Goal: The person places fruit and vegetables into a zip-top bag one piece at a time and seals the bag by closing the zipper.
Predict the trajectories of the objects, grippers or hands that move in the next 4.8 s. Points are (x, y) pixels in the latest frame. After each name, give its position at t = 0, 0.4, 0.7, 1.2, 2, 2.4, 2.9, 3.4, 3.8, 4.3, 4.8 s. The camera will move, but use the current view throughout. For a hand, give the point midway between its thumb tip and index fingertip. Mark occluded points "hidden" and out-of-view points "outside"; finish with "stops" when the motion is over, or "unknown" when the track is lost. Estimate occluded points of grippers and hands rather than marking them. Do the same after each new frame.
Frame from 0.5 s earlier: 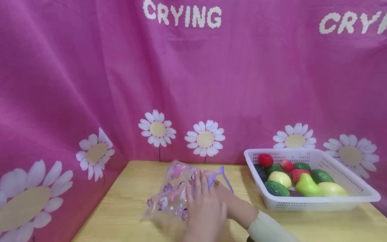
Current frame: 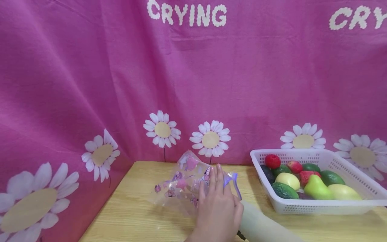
clear zip-top bag with purple zipper: (190, 184) (185, 181) (184, 178) (194, 177) (197, 173) (197, 174) (197, 171) (198, 171) (199, 172) (209, 172) (210, 172)
bumpy green avocado: (285, 192) (285, 192) (285, 192) (285, 192) (281, 185) (281, 186) (265, 170) (241, 176) (233, 183) hidden hidden
left hand: (231, 182) (213, 171) (210, 166) (222, 169) (226, 168) (225, 169) (218, 163) (217, 164) stops

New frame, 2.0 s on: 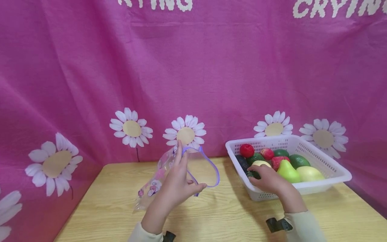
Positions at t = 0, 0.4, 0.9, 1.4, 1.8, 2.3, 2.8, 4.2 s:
clear zip-top bag with purple zipper: (172, 173) (171, 174) (171, 171) (173, 170) (173, 171) (184, 170) (186, 171) (188, 171)
bumpy green avocado: (256, 175) (255, 176) (240, 163) (216, 172) (209, 179) hidden hidden hidden
left hand: (201, 164) (201, 165) (193, 160) (193, 161) (193, 162) (190, 164) (190, 162) (193, 161)
right hand: (248, 173) (249, 173) (233, 157) (211, 165) (210, 170) (212, 166) (214, 169) (270, 174)

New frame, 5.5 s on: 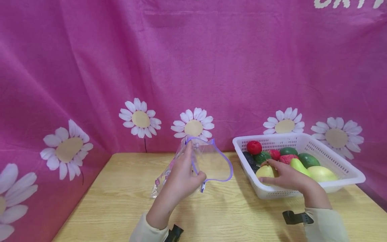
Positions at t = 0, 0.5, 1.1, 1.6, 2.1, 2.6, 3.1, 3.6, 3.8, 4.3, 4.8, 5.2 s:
clear zip-top bag with purple zipper: (193, 165) (193, 165) (195, 165) (182, 168) (186, 169) (196, 165) (197, 166) stops
bumpy green avocado: hidden hidden hidden (174, 176) hidden hidden hidden (201, 170) (194, 166) hidden hidden hidden
round pale yellow apple: (266, 174) (267, 172) (226, 166) (216, 177) (205, 184) (193, 191) (195, 191) (196, 194) (190, 193) (193, 197) stops
left hand: (199, 154) (199, 154) (202, 157) (202, 159) (200, 156) (192, 151) (193, 153) (193, 152) (189, 148) (199, 153) stops
right hand: (259, 171) (259, 167) (225, 160) (214, 171) (213, 173) (218, 166) (218, 164) (219, 159) (219, 158) (226, 162) (277, 154) (284, 162)

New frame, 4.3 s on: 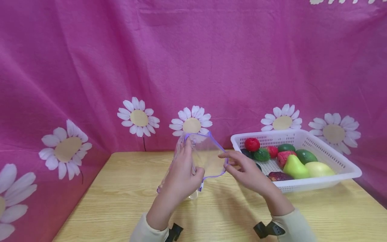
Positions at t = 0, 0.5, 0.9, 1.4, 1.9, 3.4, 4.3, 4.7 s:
round pale yellow apple: (190, 194) (191, 194) (192, 194) (192, 194) (193, 194) hidden (183, 194) (178, 195)
light green pear: (295, 167) (292, 165) (290, 163) (286, 163) (286, 166) (221, 157) (199, 172) (192, 168)
right hand: (223, 159) (275, 151) (281, 158) (280, 162) (282, 164) (223, 153) (226, 158) (206, 146)

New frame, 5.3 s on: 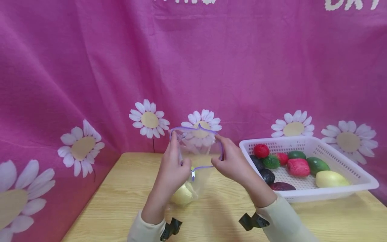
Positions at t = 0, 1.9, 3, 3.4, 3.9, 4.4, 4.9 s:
clear zip-top bag with purple zipper: (193, 163) (201, 168) (201, 172) (203, 172) (203, 172) (201, 171) (196, 168)
round pale yellow apple: (182, 194) (183, 197) (187, 202) (184, 201) (185, 200) (183, 200) (182, 199)
light green pear: (189, 175) hidden hidden hidden (193, 169) stops
black avocado: (267, 177) hidden (214, 172) (219, 177) (220, 177) (198, 191) (194, 189)
left hand: (183, 142) (194, 151) (196, 156) (196, 155) (197, 154) (193, 151) (188, 147)

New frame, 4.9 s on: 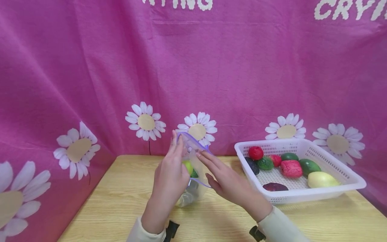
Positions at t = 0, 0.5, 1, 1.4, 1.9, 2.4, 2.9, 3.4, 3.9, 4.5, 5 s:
clear zip-top bag with purple zipper: (192, 169) (198, 173) (189, 176) (191, 174) (198, 179) (196, 176) (196, 172) (188, 172) (195, 173) (196, 172) (195, 175)
round pale yellow apple: (178, 200) (173, 197) (167, 193) hidden hidden hidden (177, 203) hidden hidden (185, 194) (180, 206)
black avocado: (191, 189) (192, 202) (194, 200) (197, 198) (200, 195) (197, 193) (192, 200) (190, 201) (195, 180) (195, 174) hidden
dark reddish-purple fruit: (275, 188) (275, 188) (275, 188) (275, 188) (264, 177) (252, 166) (239, 154) (207, 172) (203, 164) (200, 161) (196, 172)
left hand: (184, 149) (204, 157) (219, 165) (218, 167) (216, 183) (211, 176) (211, 164) (209, 163) (195, 161) (192, 156) (195, 158)
right hand: (204, 164) (214, 170) (230, 171) (255, 160) unknown

